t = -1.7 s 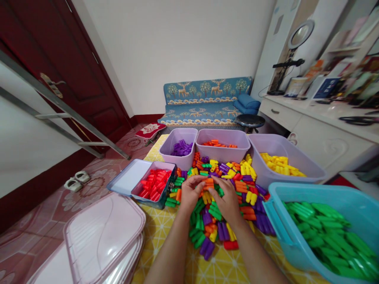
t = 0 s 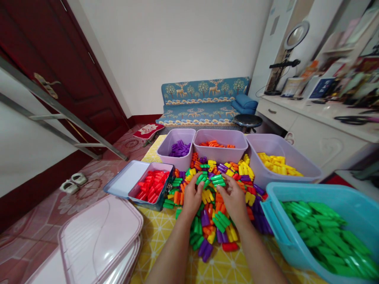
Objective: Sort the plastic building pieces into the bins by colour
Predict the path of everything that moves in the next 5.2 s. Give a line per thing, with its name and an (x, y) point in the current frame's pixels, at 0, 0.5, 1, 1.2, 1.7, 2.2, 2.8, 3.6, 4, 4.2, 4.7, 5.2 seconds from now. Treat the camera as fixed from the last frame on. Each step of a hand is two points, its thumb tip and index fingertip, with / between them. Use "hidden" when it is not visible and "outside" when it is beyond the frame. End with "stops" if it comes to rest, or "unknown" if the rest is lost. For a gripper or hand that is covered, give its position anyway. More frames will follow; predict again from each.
green plastic building piece: (218, 181) (305, 185) hidden hidden hidden hidden hidden hidden hidden hidden hidden hidden
purple plastic building piece: hidden hidden hidden hidden hidden hidden hidden (215, 180) (212, 182) (212, 182) (190, 165) hidden
left hand: (204, 182)/(204, 174) (205, 182)/(204, 176) (205, 183)/(205, 179) (202, 181)/(202, 179) (208, 185)/(201, 172) (208, 185)/(207, 176) (183, 161)/(182, 154) (207, 187)/(207, 174) (212, 188)/(213, 176) (213, 187)/(214, 179) (190, 168)/(189, 164) (168, 147)/(181, 154)
right hand: (218, 185)/(220, 176) (307, 191)/(287, 176) (208, 190)/(211, 178) (215, 185)/(214, 182) (213, 186)/(212, 186) (219, 183)/(218, 181) (214, 187)/(212, 186) (217, 187)/(217, 174) (215, 185)/(214, 178) (215, 184)/(216, 181) (215, 184)/(214, 183) (215, 186)/(213, 184)

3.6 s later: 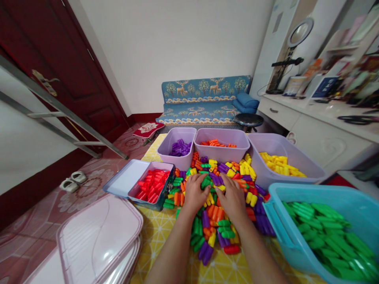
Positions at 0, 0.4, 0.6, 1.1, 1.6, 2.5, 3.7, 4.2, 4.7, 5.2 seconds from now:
green plastic building piece: (206, 182) (206, 182) (206, 182) (206, 182) (206, 182) (205, 182) (206, 181) (209, 186) (247, 169) hidden
purple plastic building piece: (216, 180) (213, 182) (214, 182) (191, 164) hidden hidden hidden hidden hidden hidden
left hand: (208, 187)/(208, 174) (213, 188)/(214, 176) (214, 187)/(215, 179) (191, 168)/(190, 164) (168, 146)/(181, 153) (207, 184)/(205, 173) (207, 184)/(207, 177) (210, 184)/(213, 181) (206, 181)/(211, 181) (207, 182)/(211, 181)
right hand: (218, 187)/(219, 174) (217, 185)/(215, 178) (216, 184)/(217, 180) (216, 184)/(215, 183) (216, 186)/(214, 184) (214, 188)/(214, 177) (271, 178)/(256, 172) (213, 188)/(211, 184) (244, 176)/(242, 175) (264, 179)/(253, 169)

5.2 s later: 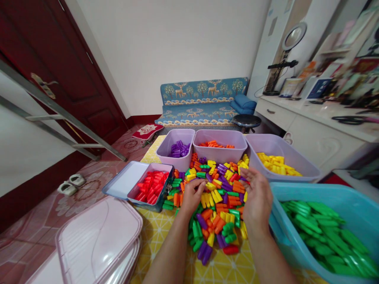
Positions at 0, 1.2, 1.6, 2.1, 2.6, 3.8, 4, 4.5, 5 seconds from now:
yellow plastic building piece: hidden (206, 206) (206, 206) (206, 206) (206, 206) (207, 199) (209, 194) (261, 157) hidden
left hand: (205, 183)/(209, 182) (207, 184)/(206, 173) (199, 177)/(202, 173) (199, 179)/(204, 174) (198, 186)/(206, 178) (199, 189)/(204, 178) (203, 189)/(205, 185) (204, 186)/(204, 183) (204, 184)/(205, 183)
right hand: (261, 179)/(250, 170) (211, 188)/(213, 174) (208, 200)/(209, 190) (215, 190)/(211, 187) (211, 194)/(211, 189) (210, 201)/(206, 199) (212, 197)/(210, 193) (246, 173)/(245, 165) (211, 192)/(209, 181)

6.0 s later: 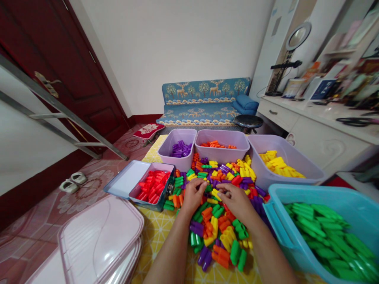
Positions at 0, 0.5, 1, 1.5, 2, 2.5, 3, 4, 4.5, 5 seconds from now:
yellow plastic building piece: (217, 193) (297, 164) hidden hidden hidden hidden hidden hidden hidden hidden
purple plastic building piece: hidden hidden hidden (213, 189) (213, 189) (211, 185) (180, 146) hidden hidden hidden
green plastic building piece: hidden hidden hidden hidden hidden hidden hidden (216, 190) (238, 179) hidden
left hand: (207, 183)/(209, 186) (206, 185)/(209, 183) (206, 187)/(206, 178) (213, 192)/(215, 181) (206, 184)/(208, 179) (209, 187)/(209, 183) (182, 155)/(182, 147) (209, 186)/(211, 182) (212, 192)/(212, 183) (210, 187)/(210, 181)
right hand: (219, 194)/(215, 187) (240, 177)/(243, 166) (224, 190)/(227, 180) (217, 196)/(215, 178) (216, 193)/(213, 182) (217, 190)/(215, 181) (215, 191)/(214, 184) (216, 193)/(213, 181) (230, 182)/(225, 180) (245, 176)/(238, 172)

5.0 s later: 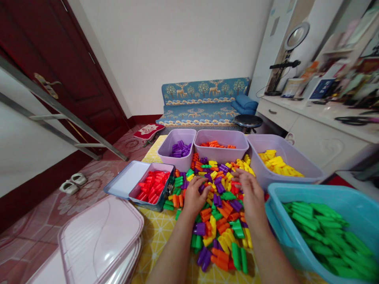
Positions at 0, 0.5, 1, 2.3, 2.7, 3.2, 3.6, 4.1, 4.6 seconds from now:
yellow plastic building piece: hidden hidden hidden hidden hidden hidden hidden (215, 198) (215, 186)
left hand: (209, 187)/(210, 181) (195, 183)/(190, 175) (218, 193)/(212, 174) (209, 186)/(210, 183) (209, 186)/(210, 184) (202, 183)/(204, 185) (209, 199)/(217, 189) (206, 185)/(207, 180) (206, 186)/(206, 179)
right hand: (244, 176)/(237, 171) (226, 186)/(234, 178) (219, 190)/(224, 174) (216, 195)/(214, 189) (236, 177)/(233, 172) (223, 193)/(220, 189) (218, 199)/(214, 187) (220, 204)/(211, 195) (215, 188)/(213, 185)

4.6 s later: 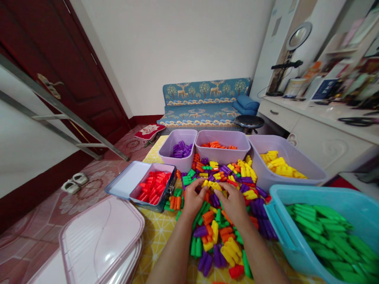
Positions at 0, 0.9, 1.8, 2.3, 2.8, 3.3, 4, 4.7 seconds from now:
yellow plastic building piece: (206, 184) (209, 186) (213, 191) (212, 192) (287, 159) hidden hidden hidden
left hand: (207, 187)/(207, 180) (208, 186)/(207, 180) (210, 190)/(213, 188) (207, 187)/(212, 186) (208, 187)/(212, 185) (206, 181)/(208, 177) (211, 164)/(205, 161) (216, 182)/(209, 183)
right hand: (217, 189)/(214, 186) (217, 189)/(217, 180) (214, 193)/(212, 192) (215, 194)/(213, 193) (252, 180)/(249, 170) (220, 189)/(220, 183) (221, 190)/(220, 184) (222, 191)/(220, 185)

